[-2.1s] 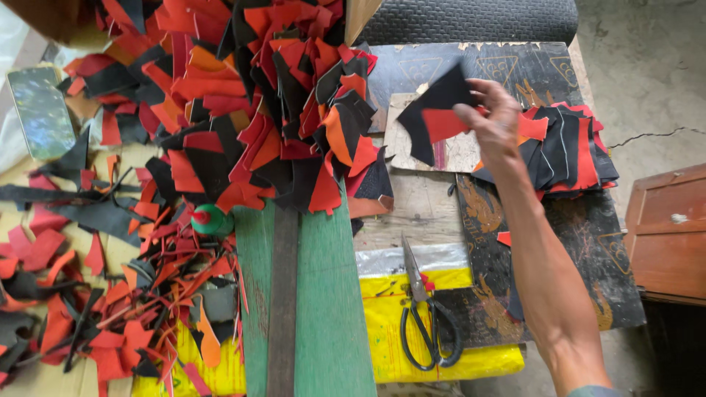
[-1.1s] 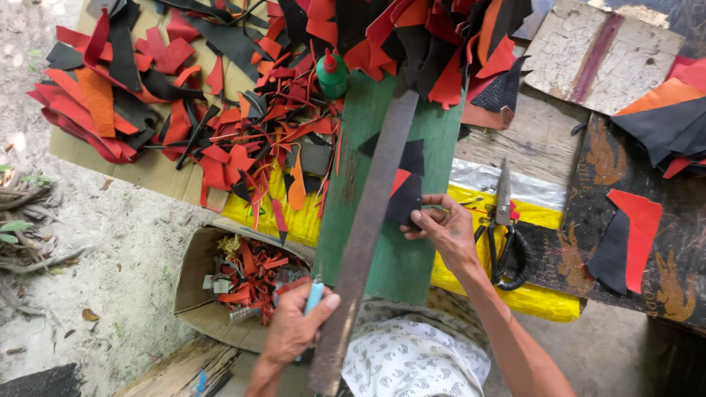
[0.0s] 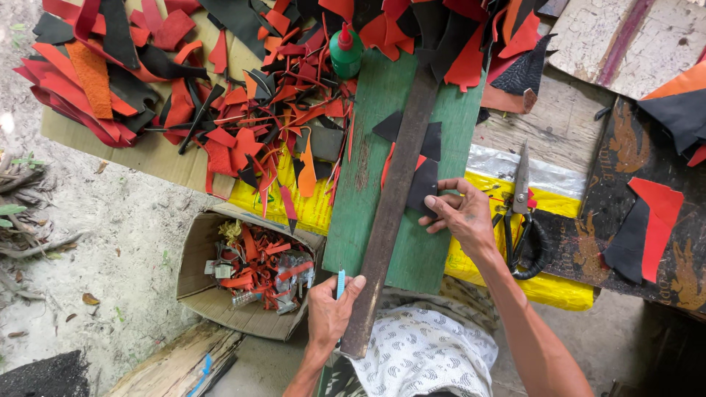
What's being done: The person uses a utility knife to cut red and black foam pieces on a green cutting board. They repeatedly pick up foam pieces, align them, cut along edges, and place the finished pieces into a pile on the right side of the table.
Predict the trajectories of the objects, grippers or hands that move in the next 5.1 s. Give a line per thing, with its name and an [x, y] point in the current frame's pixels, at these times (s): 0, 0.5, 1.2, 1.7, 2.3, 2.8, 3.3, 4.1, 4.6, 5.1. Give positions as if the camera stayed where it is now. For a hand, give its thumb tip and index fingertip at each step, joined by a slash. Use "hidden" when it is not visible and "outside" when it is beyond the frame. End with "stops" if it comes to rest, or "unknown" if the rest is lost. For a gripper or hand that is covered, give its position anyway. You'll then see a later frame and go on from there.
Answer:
light blue utility knife: [341, 285] [341, 284] [341, 285] [339, 285] [343, 293] [349, 292] stops
left hand: [361, 278]/[358, 287] [360, 277]/[357, 288] [360, 277]/[355, 295] [359, 278]/[354, 300] [361, 284]/[358, 291] [366, 282]/[365, 292] [368, 284]/[368, 291] [372, 284]/[371, 295] stops
right hand: [428, 197]/[434, 188] [428, 198]/[434, 189] [401, 175]/[407, 145] [402, 175]/[406, 144] [419, 171]/[416, 146] [433, 141]/[442, 123] [439, 140]/[443, 123] stops

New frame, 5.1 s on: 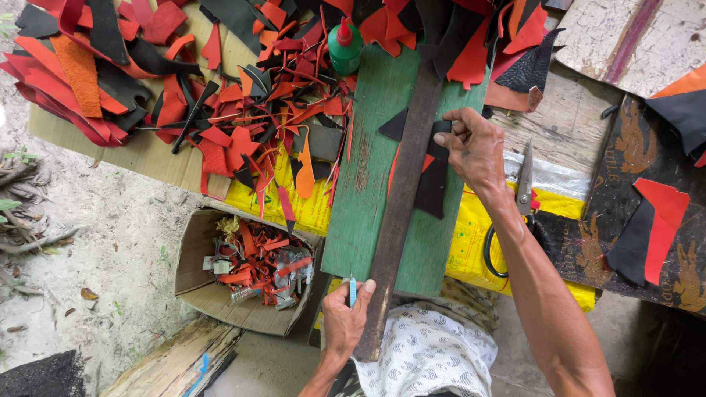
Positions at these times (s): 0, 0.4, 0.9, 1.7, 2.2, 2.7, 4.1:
red and black foam piece: [431, 167] [432, 166] [424, 179] [428, 180] [428, 178] [428, 172] [424, 153]
light blue utility knife: [353, 291] [353, 290] [353, 290] [353, 293] [354, 293] [342, 289] [396, 135]
left hand: [371, 282]/[371, 296] [371, 282]/[370, 299] [371, 282]/[367, 297] [371, 285]/[367, 302] [374, 286]/[369, 302] [355, 283]/[355, 305] [399, 138]/[400, 132]
right hand: [441, 136]/[447, 120] [441, 137]/[445, 120] [422, 157]/[416, 130] [411, 220]/[410, 139] [411, 221]/[410, 138] [402, 202]/[410, 135] [404, 206]/[410, 130]

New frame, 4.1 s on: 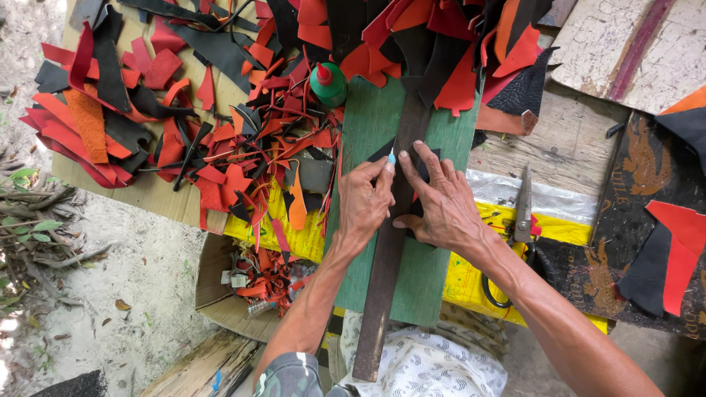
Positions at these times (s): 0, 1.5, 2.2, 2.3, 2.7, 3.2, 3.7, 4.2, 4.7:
light blue utility knife: [390, 160] [387, 190] [384, 210] [384, 217] [378, 251] [376, 209] [390, 161] [390, 165] [384, 200]
left hand: [393, 165]/[395, 157] [387, 195]/[387, 187] [385, 214]/[386, 207] [383, 224]/[384, 217] [376, 260]/[378, 253] [376, 216]/[381, 207] [391, 166]/[395, 161] [391, 170]/[391, 168] [384, 208]/[385, 201]

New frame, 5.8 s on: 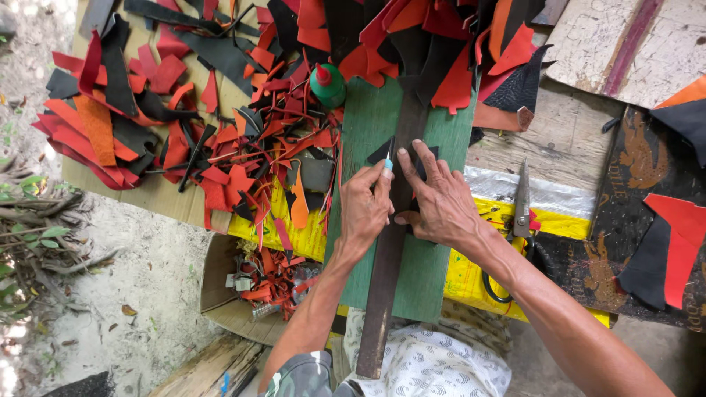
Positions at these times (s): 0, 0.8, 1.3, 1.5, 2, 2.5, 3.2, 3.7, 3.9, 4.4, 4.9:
red and black foam piece: [419, 168] [418, 168] [416, 169] [416, 168] [417, 169] [424, 213] [424, 213] [424, 213] [426, 193] [448, 186] [433, 202]
long dark metal ruler: [392, 236] [392, 236] [392, 236] [392, 236] [392, 236] [392, 236] [392, 236] [392, 236] [392, 236] [370, 233] [367, 232]
light blue utility knife: [388, 164] [389, 163] [385, 184] [384, 194] [375, 249] [338, 260] [334, 287] [335, 294] [338, 312] [316, 308] [313, 298]
black triangular foam offcut: hidden hidden hidden hidden [381, 155] [375, 154] [373, 155] [306, 126] stops
left hand: [390, 170]/[393, 158] [388, 166]/[389, 164] [384, 188]/[384, 189] [382, 205]/[383, 204] [372, 256]/[375, 246] [346, 263]/[346, 257] [350, 278]/[343, 286] [353, 286]/[342, 293] [353, 312]/[344, 314] [341, 305]/[327, 310] [335, 299]/[323, 302]
right hand: [403, 227]/[402, 151] [402, 227]/[401, 154] [401, 228]/[403, 155] [401, 226]/[403, 153] [402, 223]/[402, 152] [392, 162]/[394, 139] [386, 163]/[384, 139] [364, 152]/[358, 118] [426, 162]/[426, 131] [501, 193]/[504, 194] [458, 225]/[478, 188]

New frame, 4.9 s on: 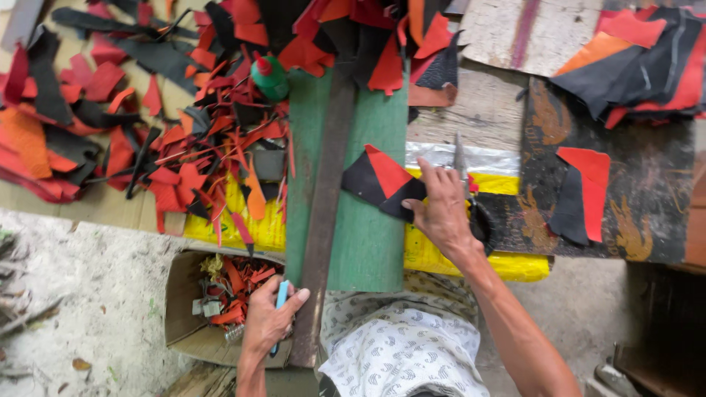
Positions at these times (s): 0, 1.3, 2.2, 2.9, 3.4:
red and black foam piece: [384, 183] [637, 212] [562, 202] stops
long dark metal ruler: [324, 216] [298, 196] stops
light blue utility knife: [281, 296] [256, 289] [253, 294] [253, 292] [256, 288]
left hand: [304, 292]/[292, 298] [279, 289]/[262, 290] [274, 294]/[259, 293] [275, 290]/[259, 290] [280, 287]/[261, 288]
right hand: [409, 201]/[421, 163] [694, 215]/outside [574, 174]/[575, 159] [603, 166]/[596, 154] [616, 166]/[609, 154]

